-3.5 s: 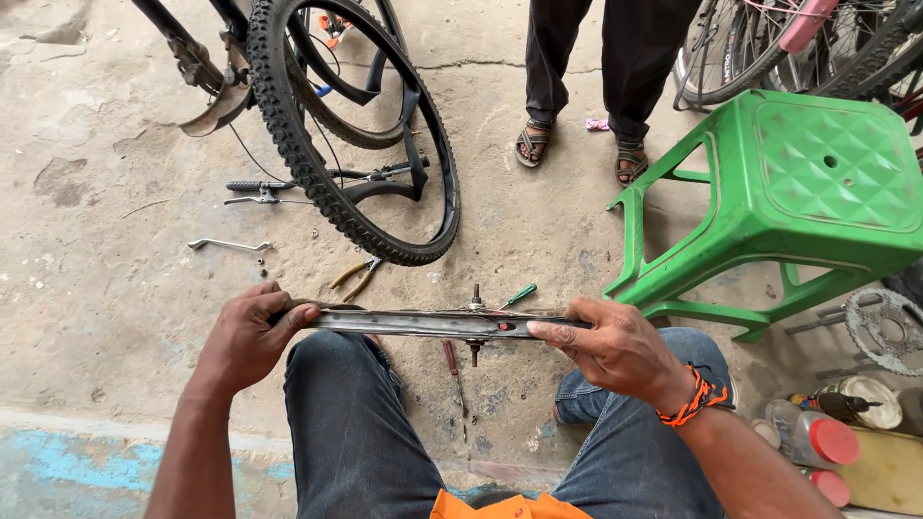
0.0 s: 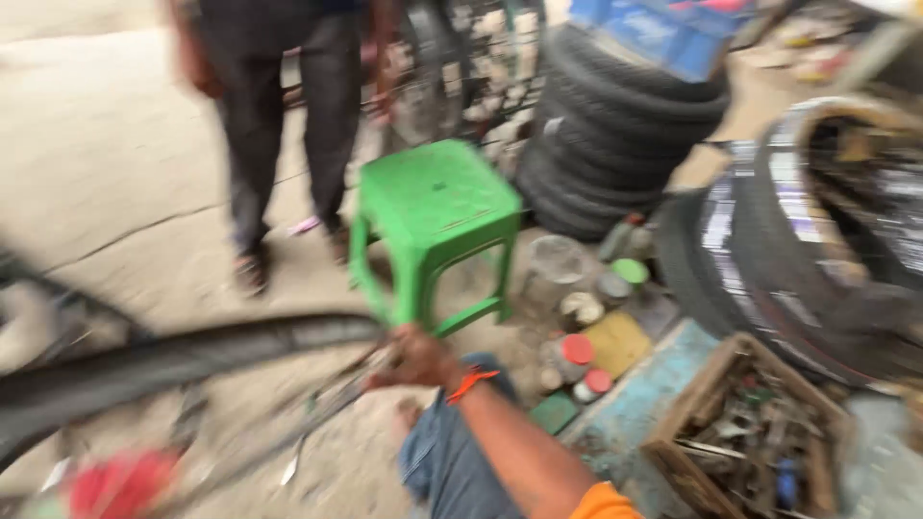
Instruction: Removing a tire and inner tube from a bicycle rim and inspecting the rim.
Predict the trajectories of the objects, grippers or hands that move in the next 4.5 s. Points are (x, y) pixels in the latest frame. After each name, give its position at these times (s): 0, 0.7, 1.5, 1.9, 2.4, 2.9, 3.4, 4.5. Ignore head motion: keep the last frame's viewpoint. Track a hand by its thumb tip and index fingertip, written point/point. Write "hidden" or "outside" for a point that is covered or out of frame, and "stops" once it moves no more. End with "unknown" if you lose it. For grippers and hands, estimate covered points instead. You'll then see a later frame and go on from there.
spoked bicycle wheel rim: (137, 469) (277, 238) (233, 256) (257, 291) (223, 266) (202, 276) (230, 257) (70, 467)
left hand: (55, 424)/(93, 422) (61, 422)/(117, 403) (296, 390)/(314, 386) (326, 415)/(349, 414) (312, 401)/(336, 389) (305, 398)/(331, 390) (299, 396)/(325, 395) (53, 426)/(19, 433)
right hand: (374, 382)/(381, 354) (604, 214)/(599, 211) (292, 293)/(327, 259) (311, 363)/(331, 270) (337, 469)/(329, 400) (362, 440)/(355, 431) (375, 508)/(370, 415) (408, 245)/(389, 248)

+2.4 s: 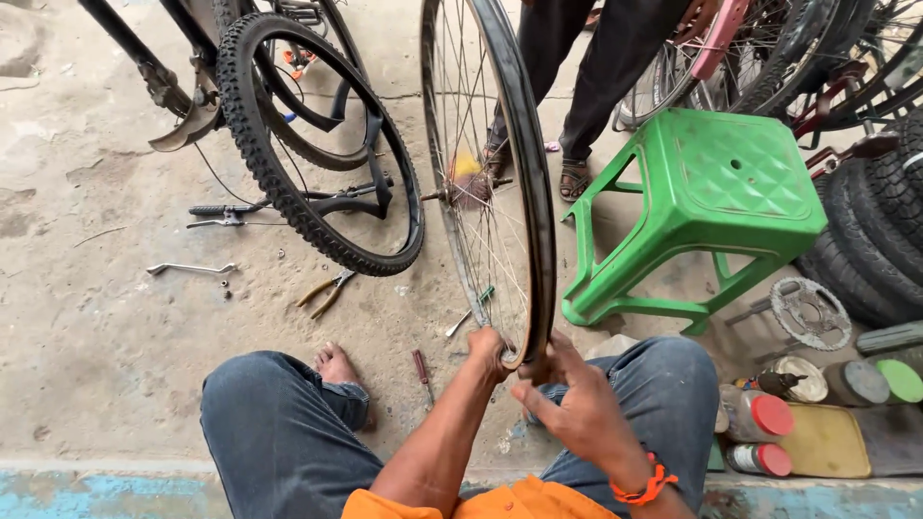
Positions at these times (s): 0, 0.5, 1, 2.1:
spoked bicycle wheel rim: (483, 180) (464, 180) (470, 176) (361, 268)
left hand: (472, 323)/(493, 326) (468, 318)/(490, 324) (459, 313)/(478, 325) (363, 235)/(347, 228)
right hand: (514, 387)/(531, 331) (536, 379)/(533, 368) (513, 439)/(535, 364) (641, 239)/(606, 233)

